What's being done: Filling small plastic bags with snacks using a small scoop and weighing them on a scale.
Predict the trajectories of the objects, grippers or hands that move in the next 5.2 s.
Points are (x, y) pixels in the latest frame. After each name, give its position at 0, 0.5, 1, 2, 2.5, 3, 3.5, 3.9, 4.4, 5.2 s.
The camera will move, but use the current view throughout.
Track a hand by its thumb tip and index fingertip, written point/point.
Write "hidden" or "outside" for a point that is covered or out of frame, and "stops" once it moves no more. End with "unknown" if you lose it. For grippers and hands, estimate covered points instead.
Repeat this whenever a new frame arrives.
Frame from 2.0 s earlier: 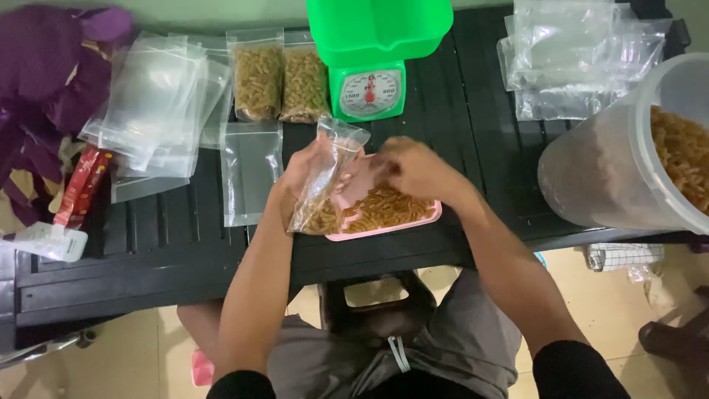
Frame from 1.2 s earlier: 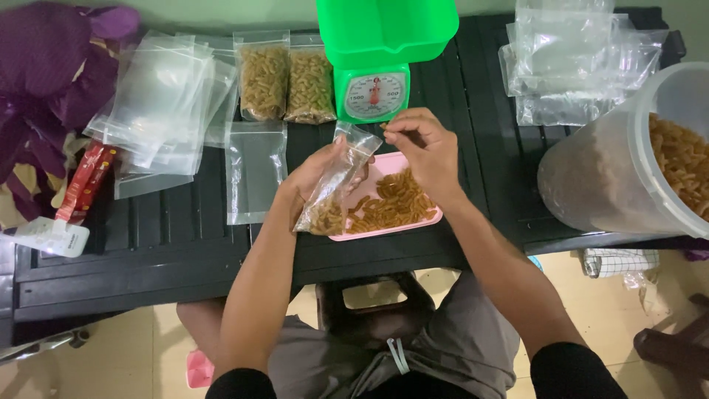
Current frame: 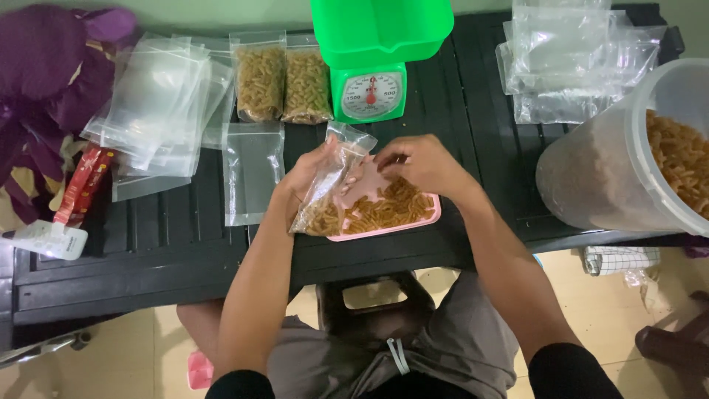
left hand: (334, 127)/(349, 157) (339, 132)/(357, 164) (342, 132)/(358, 163) (336, 125)/(349, 155) (340, 128)/(353, 156) (343, 139)/(358, 161) (343, 136)/(354, 157) (341, 130)/(354, 160) (332, 134)/(353, 157) (349, 137)/(369, 164)
right hand: (381, 176)/(376, 167) (395, 131)/(400, 123) (382, 135)/(388, 128) (395, 125)/(391, 114) (381, 192)/(378, 178) (393, 132)/(397, 124) (392, 147)/(386, 131) (382, 164)/(379, 163) (389, 140)/(389, 133) (396, 126)/(395, 121)

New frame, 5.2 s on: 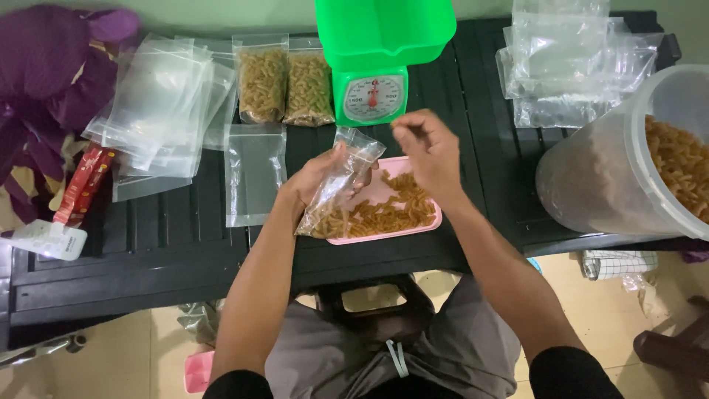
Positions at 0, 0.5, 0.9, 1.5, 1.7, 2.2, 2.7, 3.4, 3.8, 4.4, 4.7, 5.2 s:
clear zip bag partly filled with snacks: (338, 185) (338, 186) (338, 184) (325, 170) (331, 169) (384, 128) (417, 112) (404, 111) (377, 130) (373, 133) (389, 131) (379, 107)
left hand: (350, 140)/(369, 166) (331, 137)/(352, 158) (345, 135)/(364, 160) (276, 155)/(344, 130) (305, 185)/(337, 117) (351, 180)/(354, 113) (362, 171)/(367, 111) (348, 157)/(357, 120) (332, 150)/(345, 111) (343, 146)/(346, 109) (339, 145)/(346, 108) (346, 141)/(342, 107)
right hand: (397, 129)/(395, 124) (388, 178)/(383, 174) (389, 146)/(391, 140) (357, 218)/(354, 152) (353, 214)/(350, 169) (370, 162)/(383, 123) (389, 159)/(415, 114) (373, 163)/(404, 107) (368, 163)/(379, 125) (360, 160)/(383, 109) (365, 143)/(371, 117) (373, 144)/(391, 119)

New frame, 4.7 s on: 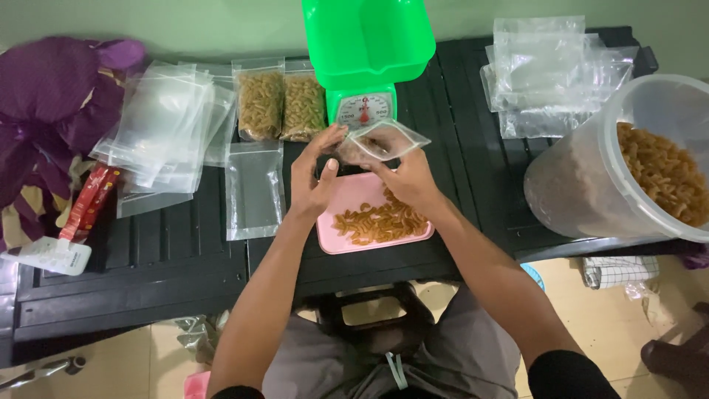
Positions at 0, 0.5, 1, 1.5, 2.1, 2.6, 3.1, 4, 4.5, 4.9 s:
clear zip bag partly filled with snacks: (378, 144) (368, 123) (379, 128) (376, 125) (334, 173) (310, 186) (295, 184) (323, 196) (331, 195) (317, 187)
left hand: (331, 159)/(337, 124) (337, 155)/(333, 124) (342, 157)/(339, 126) (343, 155)/(339, 126) (300, 198)/(343, 117) (253, 167)/(326, 133) (235, 146)/(315, 122) (309, 140)/(359, 155) (310, 141)/(364, 152) (288, 134)/(345, 143)
right hand: (355, 156)/(361, 132) (364, 158)/(380, 133) (370, 152)/(382, 121) (365, 148)/(378, 125) (361, 217)/(351, 189) (380, 201)/(379, 177) (369, 199)/(366, 188) (377, 162)/(376, 152) (377, 166)/(373, 156) (371, 199)/(369, 195)

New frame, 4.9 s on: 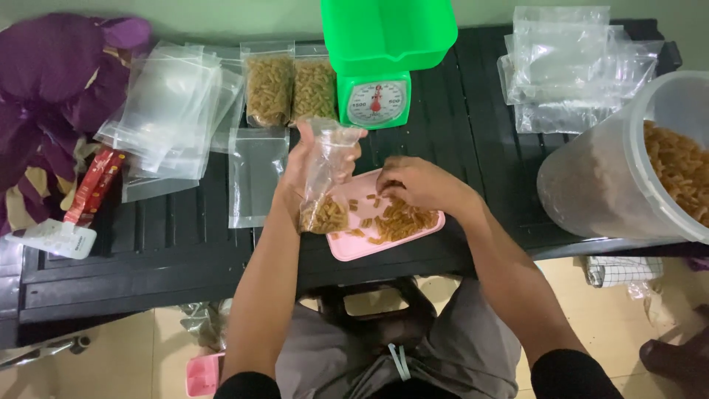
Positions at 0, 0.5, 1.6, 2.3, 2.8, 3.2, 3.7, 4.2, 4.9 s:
clear zip bag partly filled with snacks: (327, 177) (346, 196) (354, 199) (302, 174) (317, 180) (349, 197) (345, 177) (338, 165) (343, 164)
pink plastic tray: (382, 213) (385, 212) (381, 212) (382, 211) (382, 212) (382, 212) (380, 211) (381, 188) (377, 187)
left hand: (299, 121)/(356, 134) (337, 143)/(378, 157) (352, 140)/(394, 158) (253, 121)/(328, 114) (282, 124)/(348, 125) (337, 140)/(385, 151) (294, 143)/(357, 126) (333, 154)/(358, 121) (337, 131)/(363, 115)
right hand: (381, 192)/(379, 188) (388, 151)/(381, 143) (411, 130)/(419, 124) (338, 243)/(340, 233) (382, 183)/(383, 175) (384, 152)/(375, 151) (396, 164)/(396, 159) (407, 143)/(407, 145) (388, 166)/(392, 150)

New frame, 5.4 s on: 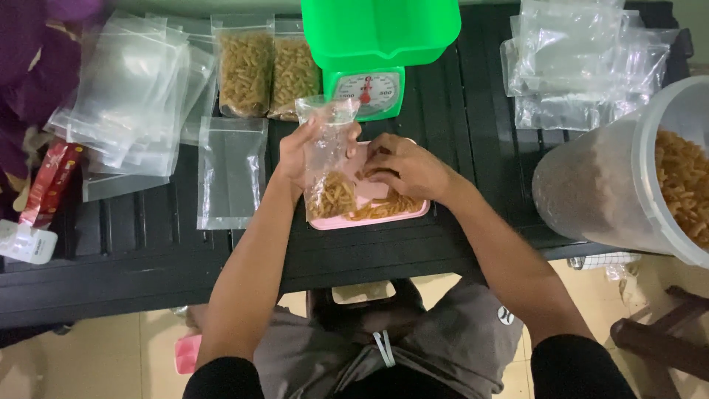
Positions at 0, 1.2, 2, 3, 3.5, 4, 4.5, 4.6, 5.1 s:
clear zip bag partly filled with snacks: (329, 160) (341, 187) (323, 174) (342, 192) (341, 189) (319, 174) (327, 181) stops
left hand: (332, 116)/(361, 113) (360, 151)/(378, 150) (316, 127)/(365, 127) (360, 156)/(380, 160) (351, 149)/(366, 154) (319, 130)/(352, 133) (337, 143)/(354, 147) (341, 140)/(366, 147) (342, 142)/(357, 142)
right hand: (367, 179)/(362, 170) (410, 127)/(419, 126) (369, 176)/(365, 169) (383, 150)/(370, 141) (394, 140)/(389, 119) (382, 166)/(373, 167) (405, 126)/(404, 117) (398, 128)/(392, 120) (364, 129)/(361, 115)

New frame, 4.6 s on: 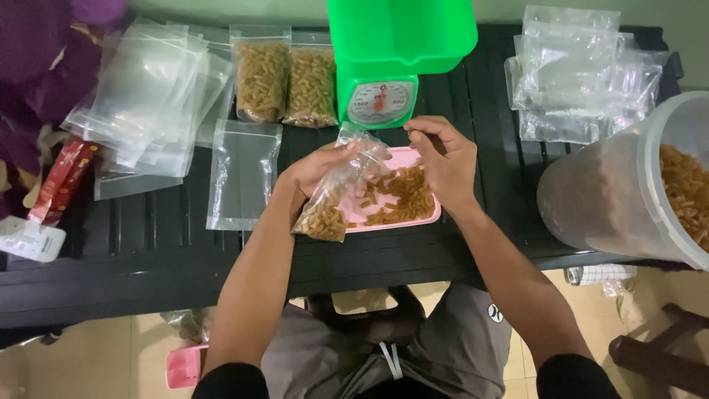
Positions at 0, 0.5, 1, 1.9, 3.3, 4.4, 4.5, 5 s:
clear zip bag partly filled with snacks: (339, 185) (337, 185) (338, 186) (317, 170) (328, 167) (325, 165) (324, 165) (339, 175)
left hand: (357, 144)/(379, 153) (355, 147)/(369, 148) (354, 146)/(370, 153) (299, 114)/(346, 124) (325, 120)/(357, 121) (311, 118)/(352, 125) (305, 118)/(352, 121) (347, 136)/(376, 140)
right hand: (415, 132)/(409, 125) (382, 133)/(380, 119) (393, 126)/(386, 120) (363, 193)/(354, 178) (365, 186)/(371, 172) (374, 194)/(372, 186) (363, 223)/(355, 208) (383, 180)/(380, 174)

